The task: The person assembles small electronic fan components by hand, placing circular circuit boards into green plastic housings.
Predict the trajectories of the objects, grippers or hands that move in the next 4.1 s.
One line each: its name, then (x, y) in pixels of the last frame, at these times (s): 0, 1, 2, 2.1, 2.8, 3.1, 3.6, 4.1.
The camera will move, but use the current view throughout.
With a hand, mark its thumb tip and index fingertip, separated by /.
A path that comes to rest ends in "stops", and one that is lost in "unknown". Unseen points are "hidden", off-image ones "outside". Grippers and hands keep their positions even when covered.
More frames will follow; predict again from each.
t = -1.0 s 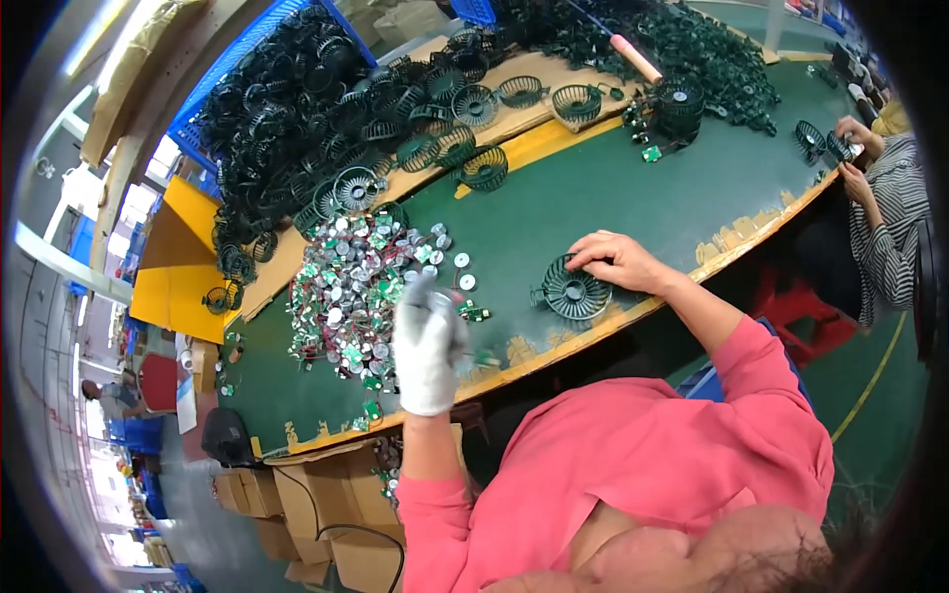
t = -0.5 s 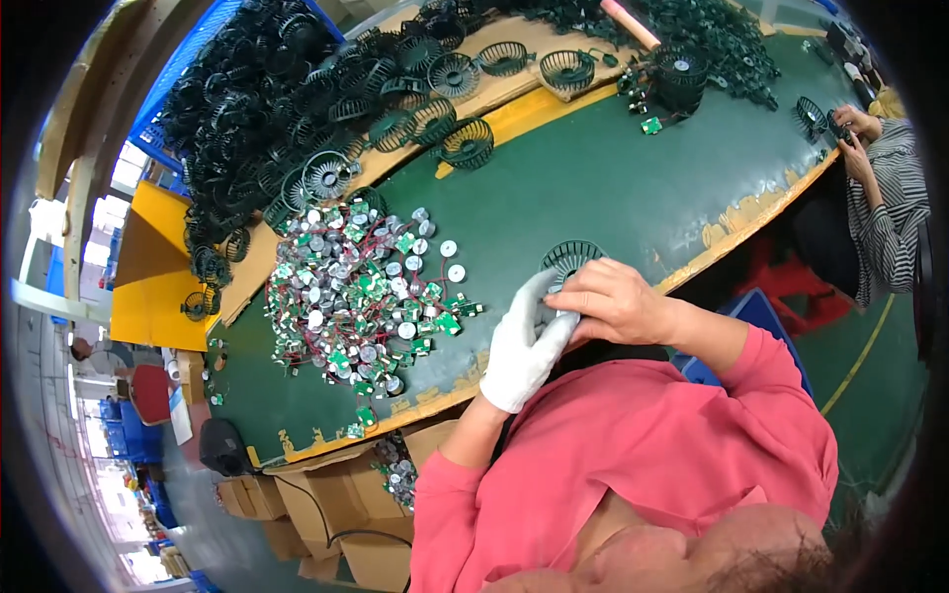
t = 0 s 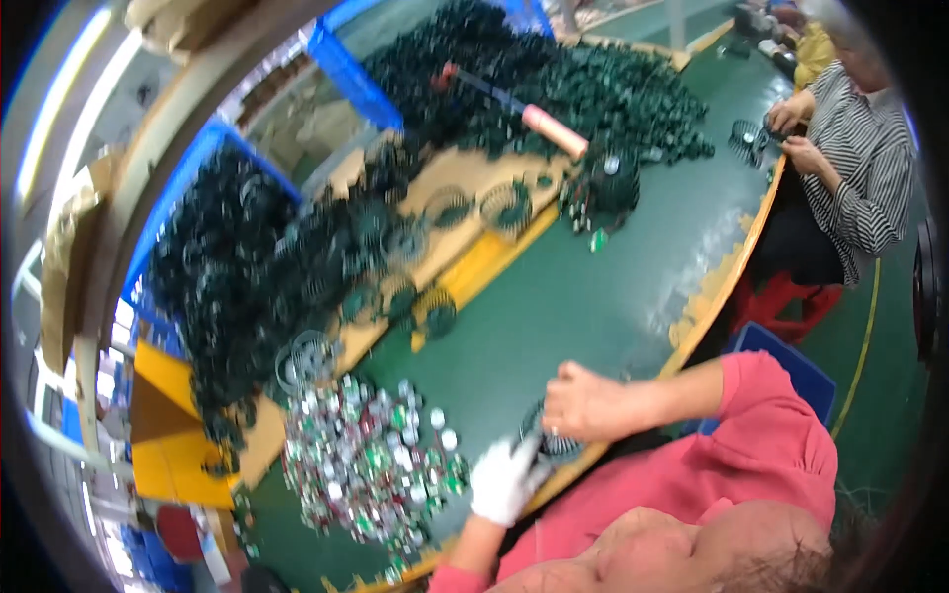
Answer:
dark green round fan housing: (555, 428) (554, 423) (662, 236) (662, 236) (662, 236) (662, 236) (662, 236) hidden
small rake with pink handle: (523, 111) (523, 111) (523, 111) (523, 111) (525, 109) (523, 115) (530, 103) (469, 158)
right hand: (563, 429)/(564, 424) (557, 433)/(554, 417) (591, 211)/(592, 205) (584, 202)/(586, 197) (543, 131)/(546, 125) (546, 132)/(554, 132) (550, 149)/(559, 150) (499, 181)/(511, 176)

